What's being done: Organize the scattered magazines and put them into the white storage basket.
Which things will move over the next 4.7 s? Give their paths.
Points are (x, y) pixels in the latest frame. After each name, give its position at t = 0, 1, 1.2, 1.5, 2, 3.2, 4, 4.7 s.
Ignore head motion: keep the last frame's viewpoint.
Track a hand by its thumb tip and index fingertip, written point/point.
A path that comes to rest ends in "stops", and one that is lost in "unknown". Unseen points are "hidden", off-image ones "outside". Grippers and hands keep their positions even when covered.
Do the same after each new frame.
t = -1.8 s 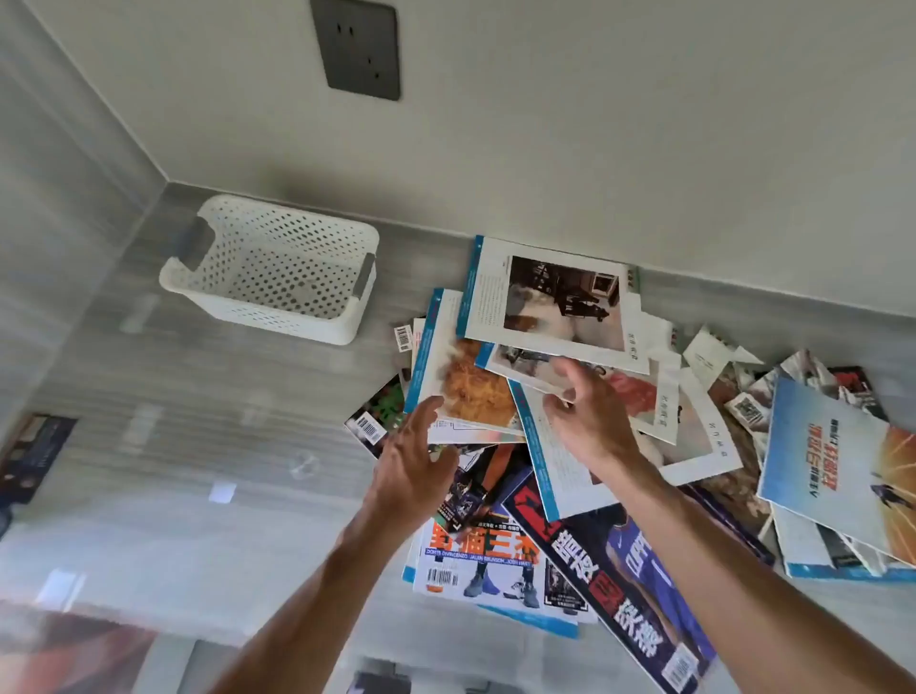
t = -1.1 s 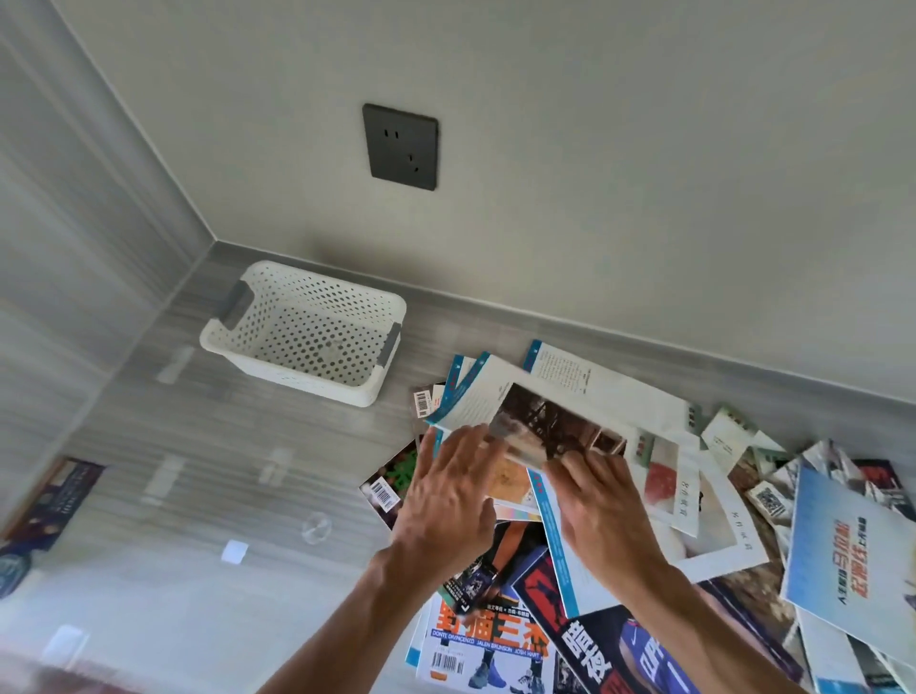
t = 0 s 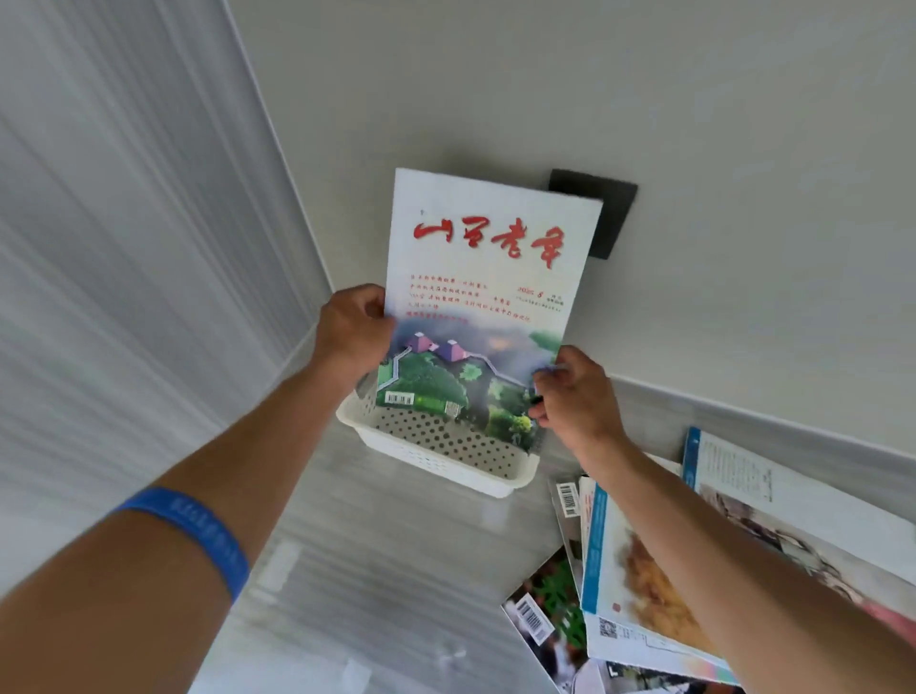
white magazine with green landscape cover: (479, 308) (469, 369) (467, 362) (467, 362) (467, 362) (467, 362) hidden hidden
white magazine with purple night street cover: (809, 541) (809, 541) (809, 541) (809, 541) (826, 625) (404, 469) (474, 353) (481, 361)
white magazine with green landscape cover: outside outside outside outside outside outside outside (877, 685)
left hand: (385, 323)/(402, 314) (376, 432)/(381, 396) (420, 442)/(421, 390) (610, 564)/(632, 508) (716, 653)/(732, 579) (327, 496)/(338, 463) (383, 362)/(388, 344) (721, 653)/(747, 592)
right hand: (539, 371)/(531, 369) (539, 409)/(545, 373) (597, 482)/(596, 440) (732, 636)/(780, 543) outside/(804, 688) (501, 509)/(485, 481) (536, 399)/(534, 367) outside/(791, 620)

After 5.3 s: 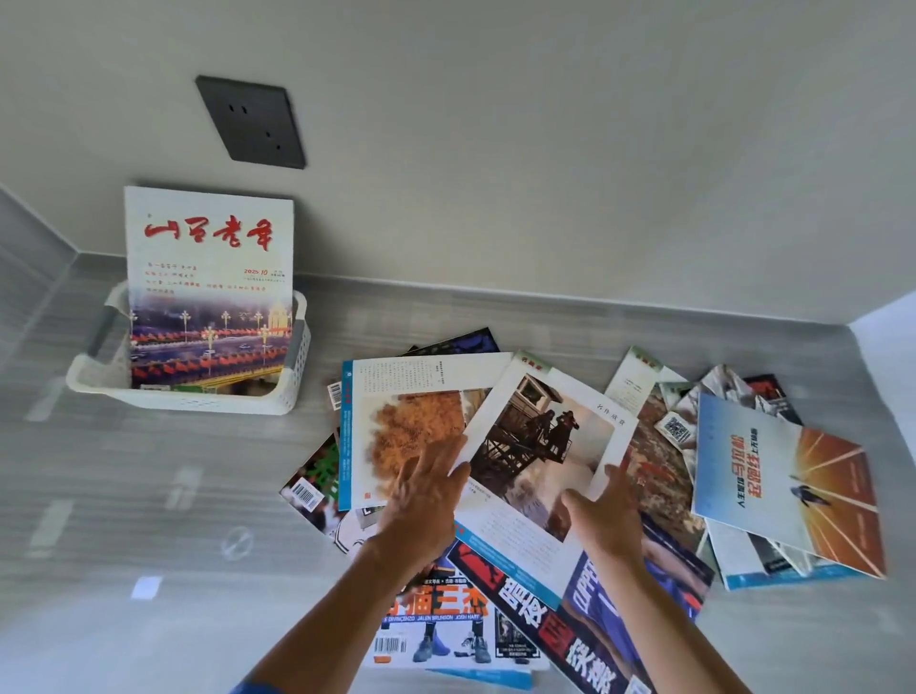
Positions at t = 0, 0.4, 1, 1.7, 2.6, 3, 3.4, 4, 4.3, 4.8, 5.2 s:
white magazine with green landscape cover: (537, 465) (521, 441) (341, 405) (151, 248) (203, 289) (203, 289) (203, 289) (203, 289) (203, 289) hidden hidden
white magazine with autumn forest cover: (418, 426) (418, 426) (418, 426) (418, 426) (418, 426) (430, 427) (422, 403) (368, 358) (331, 365) (167, 245) (204, 292)
left hand: (448, 499)/(473, 456) (507, 454)/(504, 442) (250, 428)/(252, 389) (62, 284)/(80, 243) (353, 468)/(366, 452) (398, 499)/(426, 442) (396, 430)/(412, 411) (263, 422)/(271, 389) (219, 391)/(211, 367) (51, 260)/(68, 247) (90, 308)/(96, 286)
right hand: (558, 497)/(589, 467) (525, 455)/(513, 443) (403, 417)/(399, 391) (253, 261)/(233, 249) (439, 465)/(446, 414) (508, 482)/(525, 429) (529, 443)/(549, 404) (425, 396)/(415, 369) (400, 412)/(381, 397) (257, 300)/(227, 286) (289, 333)/(278, 315)

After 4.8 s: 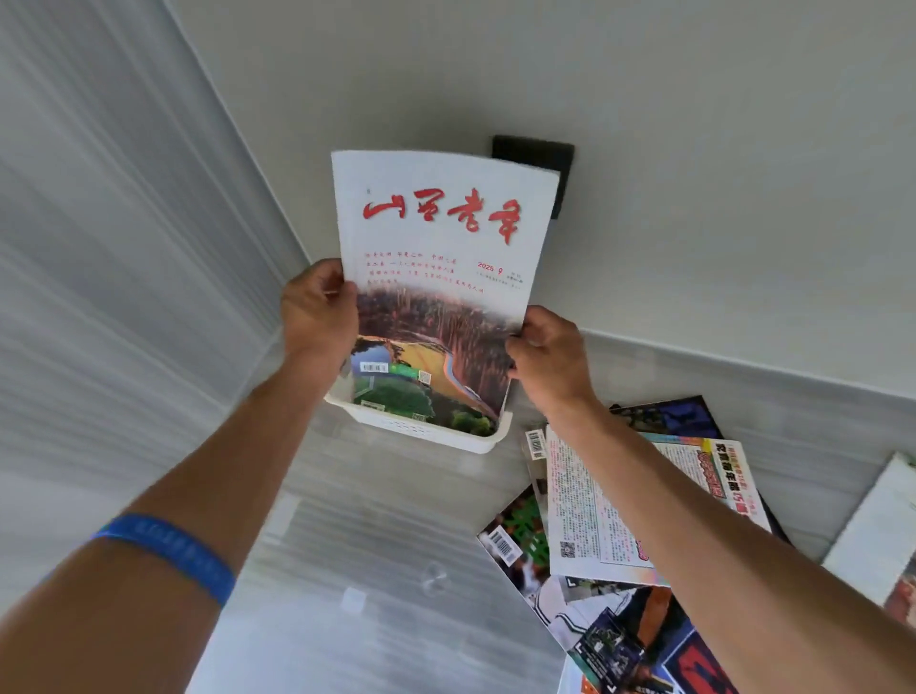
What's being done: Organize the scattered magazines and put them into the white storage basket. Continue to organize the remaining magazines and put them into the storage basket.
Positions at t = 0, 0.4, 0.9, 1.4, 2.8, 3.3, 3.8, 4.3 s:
white magazine with autumn forest cover: (434, 283) (439, 325) (434, 321) stops
small magazine with red sunset cover: (651, 508) (651, 508) (651, 508) (651, 508) (651, 508) (651, 508) (676, 518) (782, 537)
dark NBA magazine with Clippers player: (701, 665) (701, 665) (701, 665) outside (894, 636) (898, 630) stops
left hand: (350, 289)/(364, 279) (355, 330)/(360, 311) (617, 608)/(644, 575) outside/(765, 668) (637, 653)/(623, 589) (654, 625)/(660, 579) (653, 591)/(650, 559) (707, 581)/(733, 571)
right hand: (508, 345)/(492, 329) (516, 377)/(509, 358) (772, 652)/(754, 611) outside/(898, 681) outside outside/(825, 670) (780, 678)/(771, 647) (835, 581)/(791, 547)

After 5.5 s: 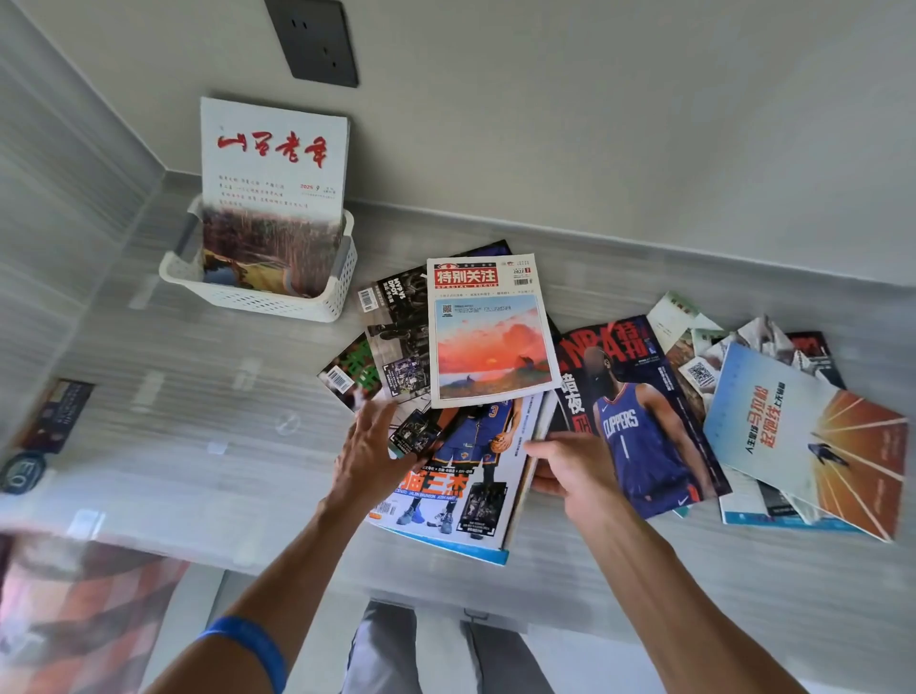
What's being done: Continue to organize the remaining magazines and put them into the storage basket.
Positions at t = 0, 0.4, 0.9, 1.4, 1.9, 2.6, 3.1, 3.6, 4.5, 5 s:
white magazine with autumn forest cover: (472, 550) (564, 449) (453, 410) (369, 296) (220, 117) (271, 203) stops
small magazine with red sunset cover: (491, 329) (491, 329) (491, 329) (491, 329) (491, 329) (491, 329) (458, 336) (494, 343) (512, 374) (512, 374)
white NBA magazine with black back cover: (404, 326) (404, 326) (404, 326) (404, 326) (404, 326) (404, 326) (402, 316) (427, 302) (410, 376) (416, 377)
NBA magazine with Wolves cover and Knicks back: (461, 465) (477, 465) (437, 457) stops
left hand: (421, 454)/(400, 402) (474, 417)/(484, 412) (447, 401)/(450, 372) (277, 336)/(281, 314) (125, 197)/(142, 185) (299, 373)/(313, 350) (396, 381)/(387, 357) (405, 335)/(404, 349) (369, 449)/(353, 397) (342, 400)/(338, 384)
right hand: (526, 451)/(527, 449) (578, 377)/(579, 378) (510, 399)/(518, 373) (409, 314)/(402, 282) (300, 169)/(285, 140) (438, 362)/(473, 336) (453, 405)/(486, 372) (481, 432)/(494, 377) (446, 404)/(464, 373) (457, 397)/(467, 361)

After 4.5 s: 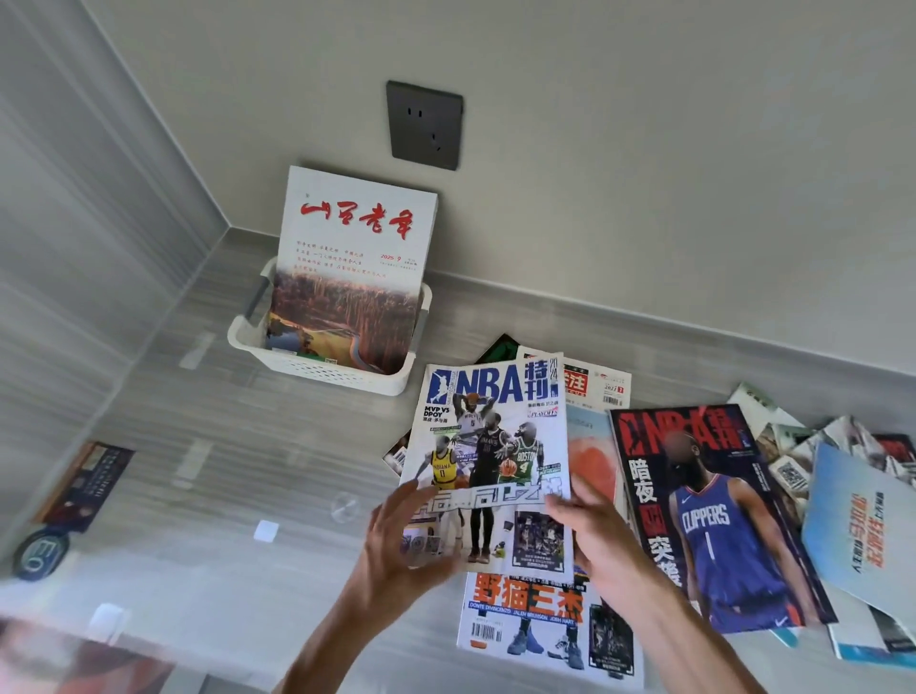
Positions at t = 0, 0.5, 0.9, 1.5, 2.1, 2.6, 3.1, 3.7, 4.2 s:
small magazine with red sunset cover: (590, 436) (590, 436) (590, 436) (590, 436) (590, 436) (603, 443) (613, 451) (599, 413) (599, 413)
white NBA magazine with black back cover: (490, 465) (503, 470) (383, 239) (347, 271) stops
NBA magazine with green court cover and Celtics back: (404, 452) (404, 452) (404, 452) (404, 452) (404, 452) (490, 433) (462, 431) (421, 380) (346, 401)
left hand: (458, 557)/(433, 489) (428, 497)/(423, 476) (287, 287)/(283, 266) (261, 285)/(261, 279) (437, 468)/(423, 427) (498, 555)/(492, 480) (405, 522)/(436, 478) (320, 469)/(343, 445) (286, 406)/(295, 387)
right hand: (541, 505)/(551, 466) (556, 499)/(565, 459) (445, 299)/(438, 274) (426, 301)/(410, 292) (534, 507)/(529, 457) (563, 497)/(561, 439) (572, 496)/(564, 454) (485, 417)/(487, 392) (442, 417)/(435, 424)

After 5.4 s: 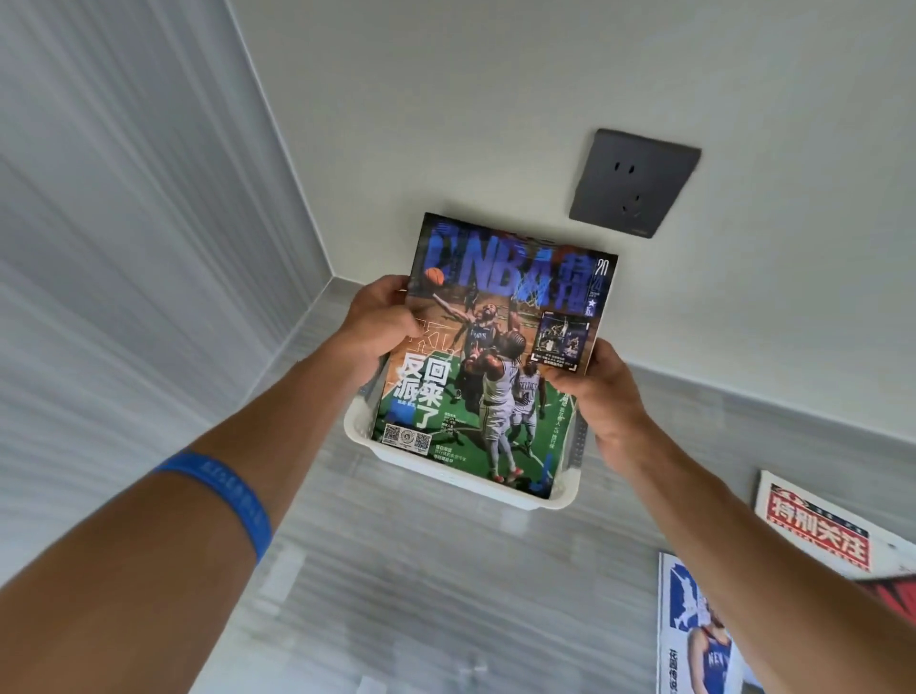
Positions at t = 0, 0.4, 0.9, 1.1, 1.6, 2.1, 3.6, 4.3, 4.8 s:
white NBA magazine with black back cover: hidden (531, 203) (524, 219) (523, 238) hidden hidden hidden hidden hidden
NBA magazine with green court cover and Celtics back: (494, 358) (505, 320) (499, 338) (492, 355) (501, 344) (501, 344) (501, 344) (501, 344) hidden
NBA magazine with Wolves cover and Knicks back: (701, 637) (701, 637) (701, 637) (701, 637) (701, 637) (701, 637) (561, 577) (520, 268) (483, 354)
left hand: (421, 339)/(427, 291) (420, 312)/(419, 251) (428, 323)/(428, 271) (423, 347)/(435, 299) (531, 440)/(504, 369) outside/(721, 671) (464, 668)/(486, 615) (388, 295)/(399, 259) (389, 357)/(406, 347)
right hand: (539, 376)/(555, 343) (554, 366)/(572, 309) (555, 354)/(569, 302) (556, 371)/(566, 324) (644, 483)/(678, 440) outside (688, 669)/(678, 621) (630, 340)/(644, 309) (558, 390)/(555, 376)

